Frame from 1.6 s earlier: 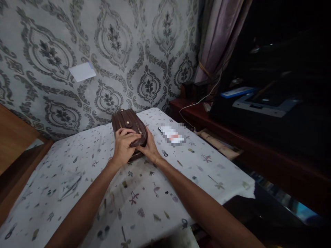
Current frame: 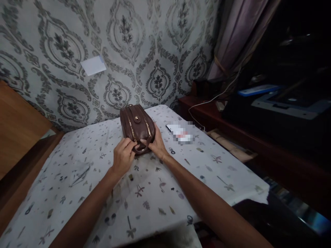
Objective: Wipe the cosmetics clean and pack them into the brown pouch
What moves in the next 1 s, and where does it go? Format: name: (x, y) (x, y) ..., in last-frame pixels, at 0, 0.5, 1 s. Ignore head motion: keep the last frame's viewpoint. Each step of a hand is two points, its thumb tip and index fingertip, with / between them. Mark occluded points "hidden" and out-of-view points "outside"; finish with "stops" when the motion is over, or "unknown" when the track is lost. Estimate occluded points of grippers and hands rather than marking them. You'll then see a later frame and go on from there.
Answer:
left hand: (135, 145)/(139, 146) (137, 146)/(139, 145) (141, 150)/(141, 150)
right hand: (140, 140)/(153, 121) (146, 135)/(151, 122) (145, 149)/(144, 152)

